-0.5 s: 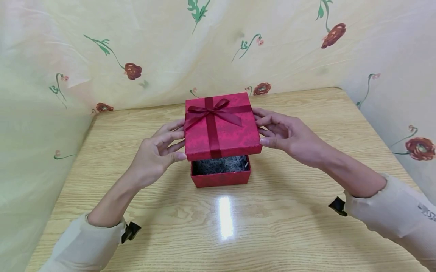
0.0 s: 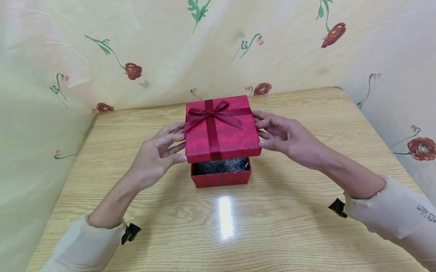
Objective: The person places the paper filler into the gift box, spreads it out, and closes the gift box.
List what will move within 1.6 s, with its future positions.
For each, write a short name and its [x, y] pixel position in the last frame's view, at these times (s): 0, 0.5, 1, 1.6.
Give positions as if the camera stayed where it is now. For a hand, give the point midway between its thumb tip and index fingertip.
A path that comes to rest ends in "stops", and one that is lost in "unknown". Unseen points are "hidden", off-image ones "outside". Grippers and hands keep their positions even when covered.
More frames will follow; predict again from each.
red gift box lid with ribbon bow: [221, 126] [219, 132] [220, 141] [220, 148]
left hand: [193, 148] [193, 155] [195, 163] [199, 170]
right hand: [265, 138] [262, 144] [260, 154] [258, 162]

